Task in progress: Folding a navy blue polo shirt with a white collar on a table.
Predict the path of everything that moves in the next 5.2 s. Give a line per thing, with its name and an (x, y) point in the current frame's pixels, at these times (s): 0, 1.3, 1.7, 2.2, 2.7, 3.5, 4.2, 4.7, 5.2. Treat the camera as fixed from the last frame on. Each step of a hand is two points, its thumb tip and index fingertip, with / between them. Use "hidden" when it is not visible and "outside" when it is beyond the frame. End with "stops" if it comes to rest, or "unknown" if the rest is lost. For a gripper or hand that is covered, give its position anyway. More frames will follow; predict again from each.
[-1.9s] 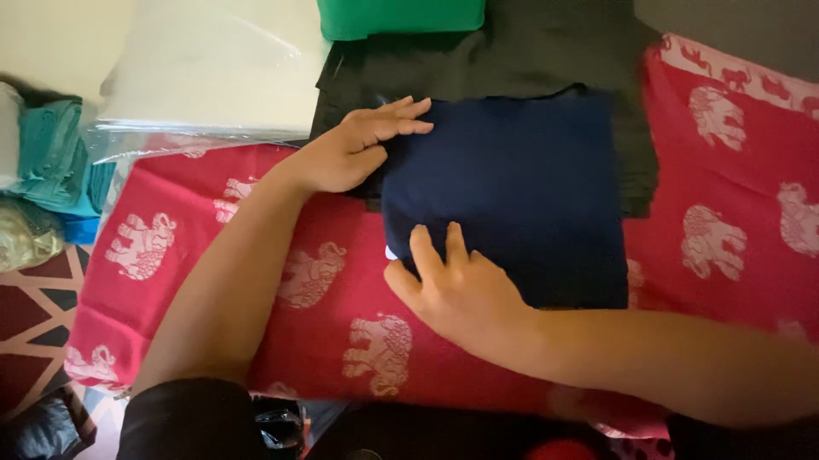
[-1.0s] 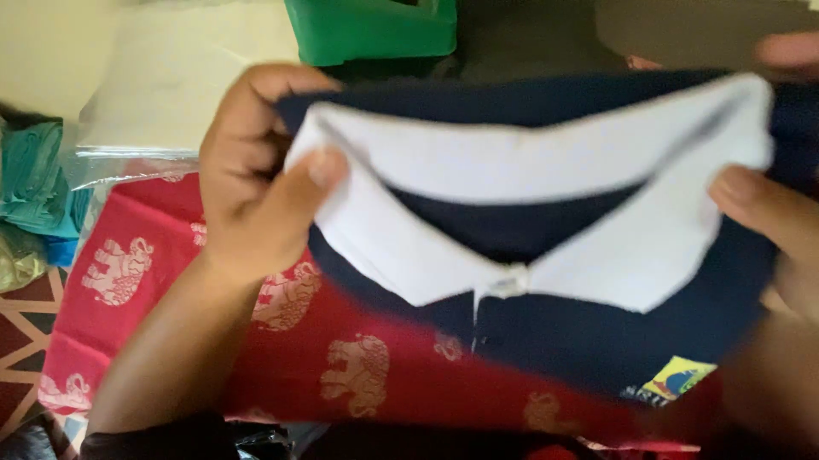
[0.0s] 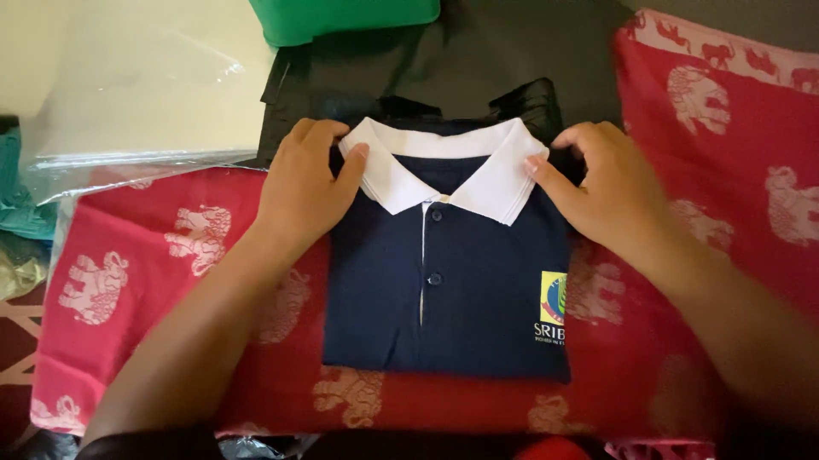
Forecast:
navy polo shirt with white collar: (448, 258) (449, 260) (493, 247) (505, 238) (505, 228) (504, 223) (507, 229) (507, 226) (492, 239)
left hand: (364, 152)/(346, 134) (386, 165)/(356, 129) (377, 164)/(381, 110) (410, 148)/(391, 89) (503, 369)/(541, 298) (490, 394)/(545, 337) (490, 382)/(547, 339) (490, 385)/(547, 340) (346, 157)/(343, 150)
right hand: (534, 160)/(557, 145) (539, 171)/(559, 125) (608, 142)/(645, 37) (516, 176)/(524, 138) (513, 172)/(498, 155) (538, 166)/(508, 136) (599, 106)/(597, 103) (604, 109)/(608, 94) (587, 117)/(596, 108)

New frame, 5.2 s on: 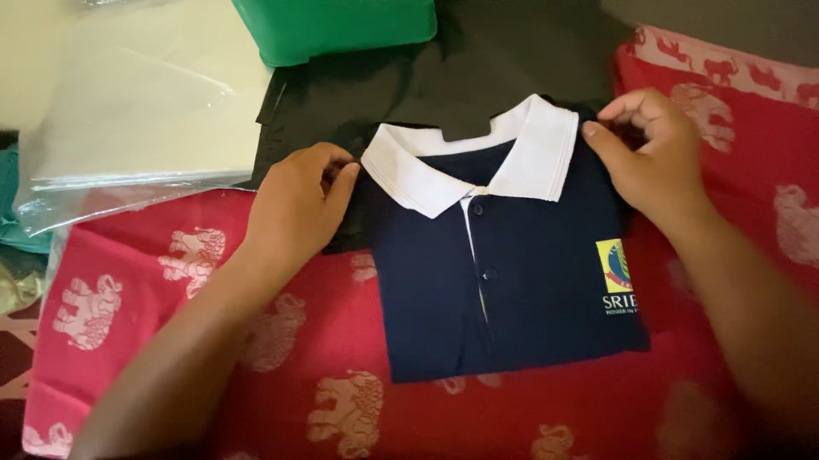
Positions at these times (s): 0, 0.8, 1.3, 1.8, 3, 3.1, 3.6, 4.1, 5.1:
left hand: (352, 167)/(350, 160) (438, 234)/(418, 162) (450, 239)/(431, 206) (455, 245)/(457, 193) (455, 207)/(462, 199) (451, 213)/(455, 210) (449, 216)/(460, 197) (447, 226)/(461, 207) (441, 215)/(462, 199)
right hand: (594, 124)/(603, 116) (541, 175)/(549, 162) (505, 217)/(509, 199) (489, 237)/(488, 196) (491, 220)/(476, 209) (489, 219)/(482, 218) (487, 219)/(485, 224) (492, 222)/(503, 226) (497, 209)/(495, 204)

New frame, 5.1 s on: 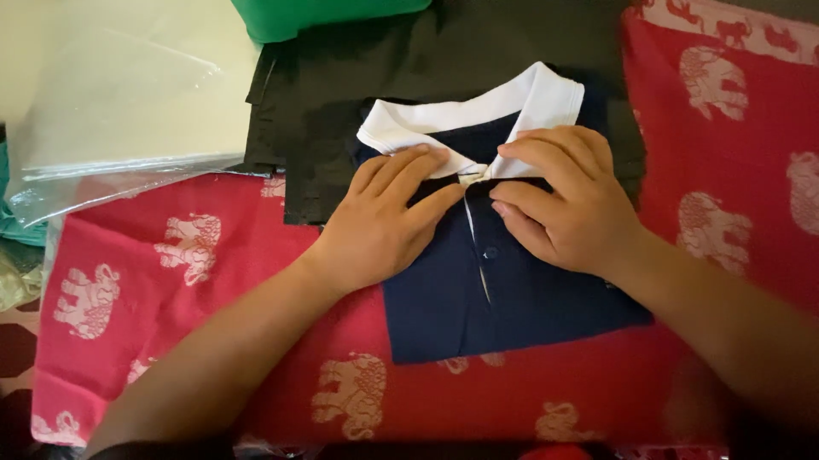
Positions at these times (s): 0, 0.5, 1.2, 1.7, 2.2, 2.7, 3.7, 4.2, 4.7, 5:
navy polo shirt with white collar: (502, 225) (502, 223) (501, 225) (507, 226) (502, 228) (498, 228) (535, 214) (692, 95) (790, 20) (812, 41)
left hand: (441, 202)/(462, 183) (433, 199)/(429, 173) (459, 220)/(463, 173) (416, 158)/(422, 160) (431, 183)/(415, 186) (387, 172)/(346, 221) (389, 165)/(364, 183) (426, 198)/(414, 133) (429, 205)/(415, 147) (425, 205)/(414, 142)
right hand: (499, 193)/(497, 188) (504, 191)/(492, 182) (518, 173)/(517, 166) (512, 187)/(481, 181) (503, 200)/(478, 175) (569, 117)/(601, 110) (592, 151)/(618, 81) unknown

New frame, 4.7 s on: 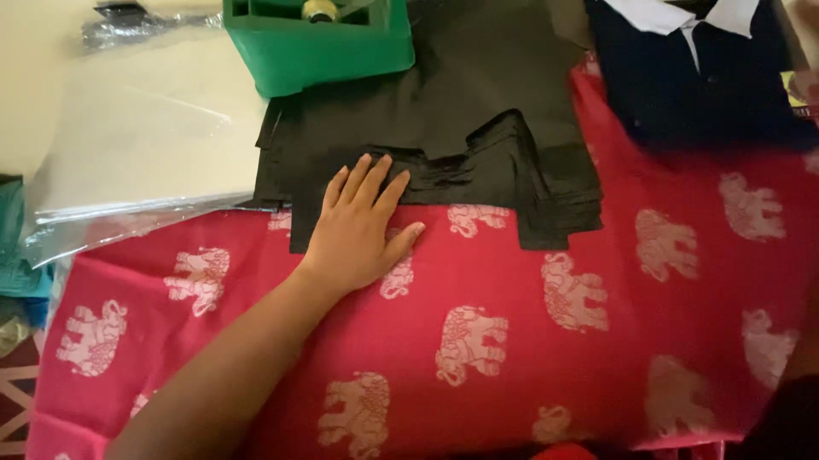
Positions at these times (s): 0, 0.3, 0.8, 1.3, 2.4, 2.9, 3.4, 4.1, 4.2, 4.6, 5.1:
navy polo shirt with white collar: (701, 61) (720, 74) (712, 90) stops
left hand: (421, 226)/(405, 175) (418, 225)/(404, 171) (418, 229)/(407, 170) (425, 234)/(422, 187) (426, 227)/(425, 193) (389, 186)/(399, 193) (389, 177)/(396, 185) (397, 191)/(399, 189) (397, 191)/(400, 189) (395, 188)/(396, 190) (399, 175)/(412, 185)
right hand: (708, 59)/(751, 25) (670, 82)/(713, 22) (609, 108)/(657, 46) (628, 100)/(647, 70) (602, 121)/(608, 112) (600, 121)/(607, 115) (598, 123)/(604, 119) (517, 274)/(496, 232) (514, 265)/(509, 230) (534, 196)/(562, 172) (512, 194)/(526, 178)

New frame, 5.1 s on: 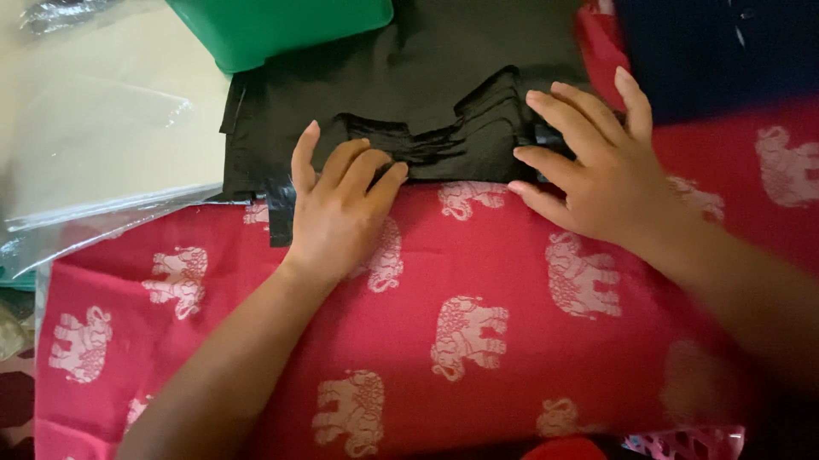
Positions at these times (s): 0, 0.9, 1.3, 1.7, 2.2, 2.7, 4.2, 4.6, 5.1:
left hand: (381, 162)/(397, 171) (389, 174)/(400, 170) (392, 182)/(399, 159) (392, 180)/(394, 157) (403, 193)/(381, 144) (361, 76)/(356, 62) (364, 52)/(354, 49) stops
right hand: (508, 174)/(524, 155) (519, 155)/(529, 176) (514, 168)/(526, 182) (513, 175)/(515, 187) (511, 175)/(519, 188) (508, 173)/(518, 186) (524, 178)/(525, 198) stops

